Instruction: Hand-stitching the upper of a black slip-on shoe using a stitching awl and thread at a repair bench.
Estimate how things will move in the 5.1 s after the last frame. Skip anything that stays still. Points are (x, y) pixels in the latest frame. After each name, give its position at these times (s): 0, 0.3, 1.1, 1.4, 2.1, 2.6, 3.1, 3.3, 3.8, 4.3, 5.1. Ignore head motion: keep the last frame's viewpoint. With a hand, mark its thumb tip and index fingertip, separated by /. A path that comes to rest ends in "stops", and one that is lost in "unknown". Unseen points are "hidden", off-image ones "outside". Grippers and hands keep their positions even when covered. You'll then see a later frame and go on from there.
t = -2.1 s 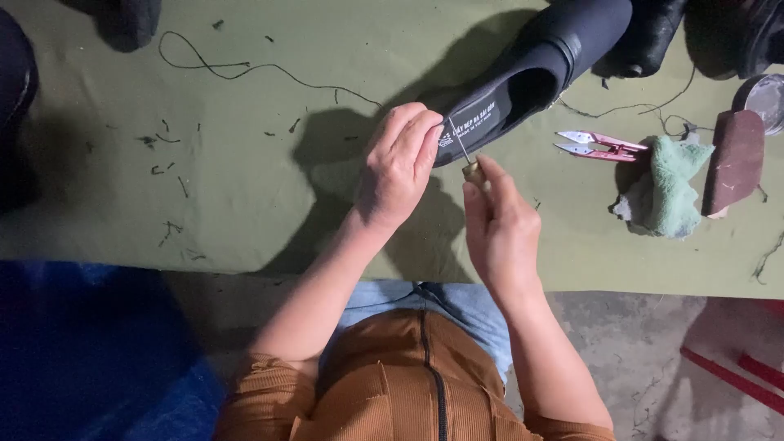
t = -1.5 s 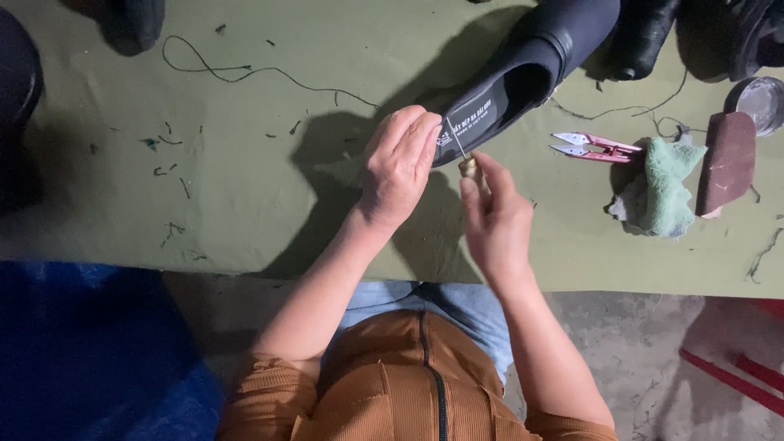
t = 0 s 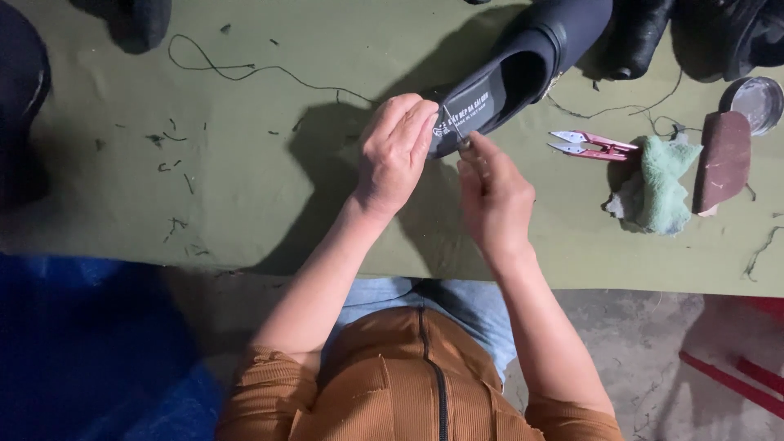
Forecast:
black slip-on shoe: (512, 71) (512, 78) (493, 134) (494, 137) (488, 142) (489, 143) (495, 142) stops
wooden-handled stitching awl: (464, 145) (457, 142) (434, 165) (429, 171) (429, 175) (429, 175) (431, 175) stops
left hand: (434, 116)/(437, 105) (438, 123)/(441, 114) (414, 126)/(419, 120) (409, 141)/(408, 125) (361, 128)/(407, 93) (365, 125)/(356, 138) (412, 105)/(420, 121) (425, 99)/(429, 113) (409, 95)/(416, 109) (379, 126)/(370, 136) (398, 98)/(409, 109)
right hand: (465, 161)/(474, 133) (467, 148)/(455, 138) (443, 179)/(426, 169) (433, 185)/(425, 173) (434, 188)/(429, 184) (433, 186)/(429, 186) (436, 187)/(429, 184) (438, 187)/(429, 183) (439, 186)/(429, 182) stops

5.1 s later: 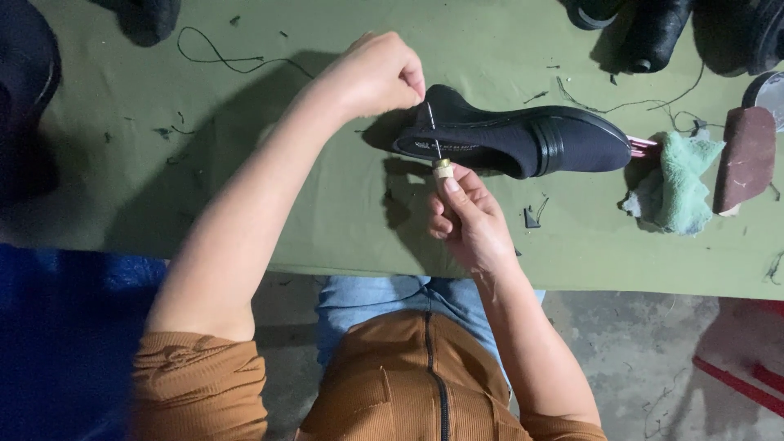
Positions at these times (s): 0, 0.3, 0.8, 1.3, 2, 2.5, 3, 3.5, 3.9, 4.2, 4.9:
black slip-on shoe: (512, 135) (512, 134) (509, 136) (509, 121) (515, 112) stops
wooden-handled stitching awl: (442, 168) (443, 168) (443, 166) (462, 126) (467, 119) (465, 123) (461, 132) (460, 128) (460, 130) (459, 133) (457, 140)
left hand: (406, 93)/(418, 104) (412, 113)/(422, 118) (416, 143)/(422, 122) (432, 105)/(429, 86) (456, 72)/(447, 86) (436, 85)/(436, 98) (416, 95)/(430, 92) (436, 95)/(440, 90) (447, 86)/(445, 82) (438, 89)/(442, 90) (437, 92)/(437, 99)
right hand: (449, 180)/(441, 174) (450, 179)/(436, 172) (457, 180)/(440, 163) (464, 137)/(457, 122) (471, 134)/(470, 112) (470, 141)/(468, 117) (464, 151)/(468, 127) (461, 152)/(467, 125) (460, 152)/(473, 124) (462, 150)/(467, 129) (470, 156)/(457, 149)

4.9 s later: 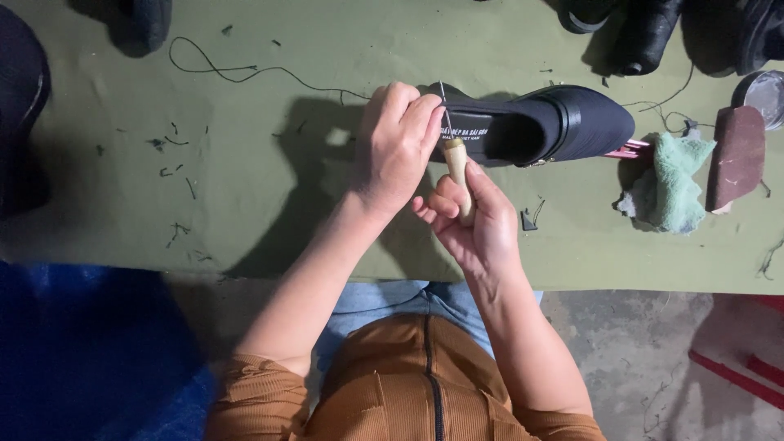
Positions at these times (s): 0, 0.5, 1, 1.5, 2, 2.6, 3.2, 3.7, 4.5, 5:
wooden-handled stitching awl: (453, 148) (452, 152) (451, 149) (453, 153) (457, 158) (451, 165) (451, 167) (449, 171) stops
left hand: (433, 101)/(433, 108) (433, 99)/(434, 110) (442, 100)/(437, 95) (441, 101)/(437, 100) (446, 95)/(442, 92) (434, 111)/(431, 100) (426, 105)/(434, 79) (399, 82)/(445, 67) (426, 105)/(455, 117) (433, 105)/(441, 109)
right hand: (467, 164)/(453, 156) (450, 180)/(468, 147) (451, 175)/(464, 145) (451, 179)/(467, 146) (463, 179)/(459, 149) (449, 187)/(457, 156) (447, 189)/(462, 157) (450, 193)/(458, 166) stops

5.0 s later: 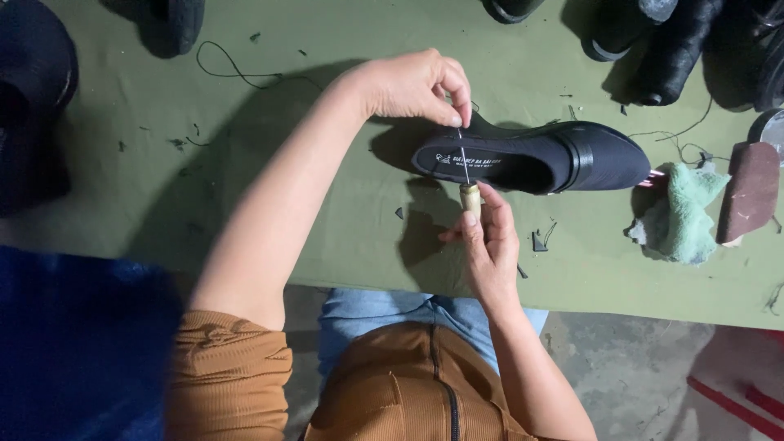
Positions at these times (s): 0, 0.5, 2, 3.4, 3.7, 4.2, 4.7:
wooden-handled stitching awl: (469, 194) (472, 191) (472, 183) (466, 175) stops
left hand: (456, 123)/(463, 128) (455, 110)/(459, 120) (441, 100)/(450, 97) (448, 111)/(462, 109) (483, 92)/(497, 96) (434, 103)/(441, 116) (468, 85)/(482, 106)
right hand: (469, 217)/(477, 185) (471, 212)/(478, 183) (474, 205)/(473, 177) (465, 195)/(462, 171) stops

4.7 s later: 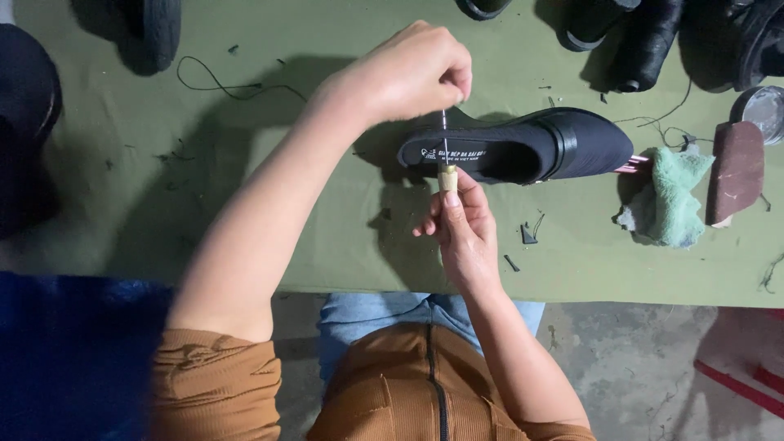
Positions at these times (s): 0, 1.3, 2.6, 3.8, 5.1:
wooden-handled stitching awl: (448, 175) (454, 166) (456, 166) (451, 179) (459, 191)
left hand: (442, 85)/(458, 105) (426, 101)/(432, 111) (446, 126)/(442, 120) (442, 133)/(437, 127) (448, 125)/(445, 116)
right hand: (450, 196)/(446, 170) (457, 187)/(452, 162) (454, 189)/(460, 160) (443, 199)/(465, 169) (472, 211)/(452, 182)

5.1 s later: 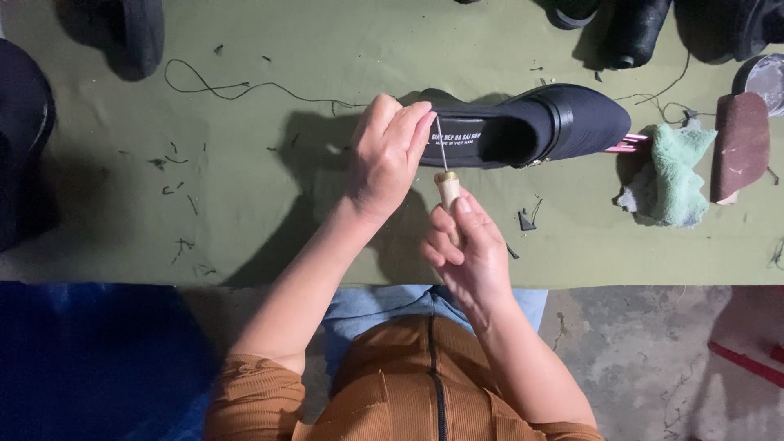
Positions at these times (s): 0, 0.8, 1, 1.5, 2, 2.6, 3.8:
wooden-handled stitching awl: (447, 183) (460, 183) (460, 182) (476, 184) (529, 117) (545, 104) (545, 147)
left hand: (431, 115)/(428, 107) (424, 102)/(427, 97) (423, 100)/(427, 96) (424, 97)/(428, 92) (419, 99)/(423, 86) (412, 99)/(424, 91) (402, 102)/(414, 109)
right hand: (462, 202)/(441, 174) (456, 203)/(462, 175) (461, 205)/(463, 173) (481, 205)/(475, 174) (501, 135)/(523, 85) (505, 114)/(520, 120) (502, 145)/(516, 159)

